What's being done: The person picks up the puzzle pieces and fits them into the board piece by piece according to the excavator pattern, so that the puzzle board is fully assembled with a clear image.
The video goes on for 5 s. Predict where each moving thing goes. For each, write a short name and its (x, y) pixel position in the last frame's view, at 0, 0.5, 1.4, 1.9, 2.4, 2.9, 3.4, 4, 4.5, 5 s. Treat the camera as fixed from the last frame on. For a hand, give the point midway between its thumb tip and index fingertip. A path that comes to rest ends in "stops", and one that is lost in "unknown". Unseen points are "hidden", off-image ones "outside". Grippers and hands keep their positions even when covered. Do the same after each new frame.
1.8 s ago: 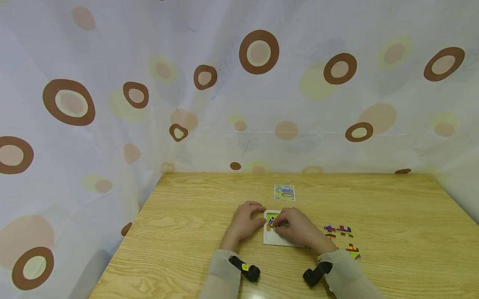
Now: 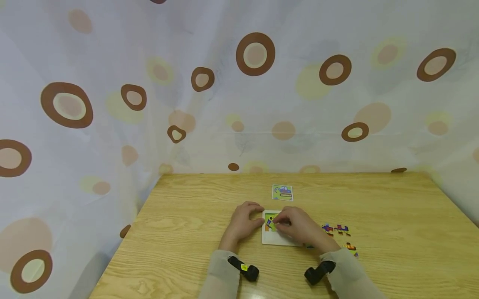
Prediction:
purple and red puzzle piece with excavator body: (328, 229) (328, 229) (328, 229) (328, 229) (328, 229) (328, 230) (325, 227) (312, 223) (298, 222) (288, 221)
right hand: (278, 221) (287, 221) (310, 217) (320, 219) (328, 226) (327, 228) (324, 224) (313, 220) (300, 219) (291, 220)

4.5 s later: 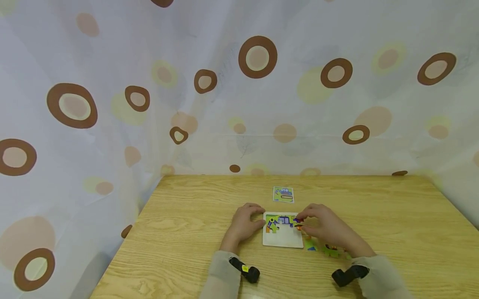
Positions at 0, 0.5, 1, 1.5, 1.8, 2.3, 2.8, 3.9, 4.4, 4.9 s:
purple and red puzzle piece with excavator body: (299, 223) (289, 223) (283, 226) stops
right hand: (301, 221) (292, 221) (286, 222) (285, 225) stops

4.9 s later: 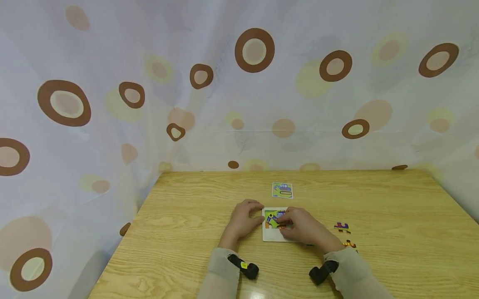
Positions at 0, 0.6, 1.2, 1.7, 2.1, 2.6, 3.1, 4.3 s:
right hand: (282, 223) (282, 223) (283, 224) (283, 223) (286, 220) (302, 213) (319, 213) (342, 224)

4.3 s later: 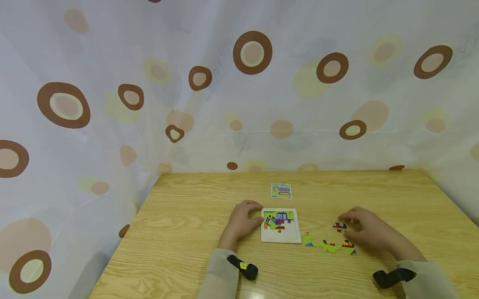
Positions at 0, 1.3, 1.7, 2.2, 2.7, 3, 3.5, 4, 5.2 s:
purple and red puzzle piece with excavator rear: (341, 227) (333, 222) (324, 219) (310, 217) (296, 216) (291, 215) (288, 220) stops
right hand: (340, 224) (332, 221) (324, 218) (312, 215) (299, 214) (293, 214) (291, 219) stops

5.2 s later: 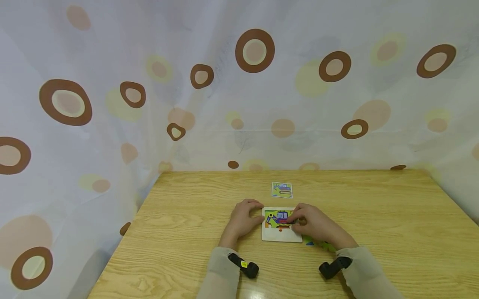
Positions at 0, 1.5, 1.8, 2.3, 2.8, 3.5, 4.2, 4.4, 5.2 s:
green puzzle piece with blue patch: (308, 241) (308, 241) (308, 241) (309, 239) (309, 239) (302, 232) (289, 227) (285, 229) (272, 233)
right hand: (292, 222) (309, 225) (310, 230) (308, 234) (308, 234) (302, 228) (289, 225) (285, 226) (273, 230)

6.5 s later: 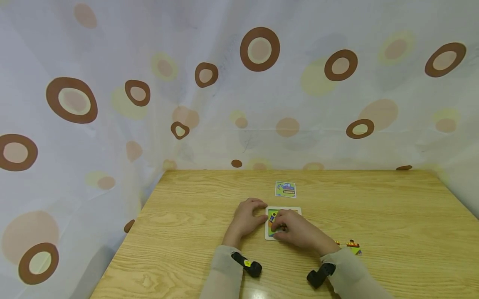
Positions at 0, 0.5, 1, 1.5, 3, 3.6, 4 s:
lime green puzzle piece with dark track edge: (338, 243) (338, 243) (338, 243) (338, 243) (334, 243) (330, 238) (318, 231)
right hand: (276, 230) (277, 229) (281, 225) (296, 221) (330, 240) (325, 236) (315, 228)

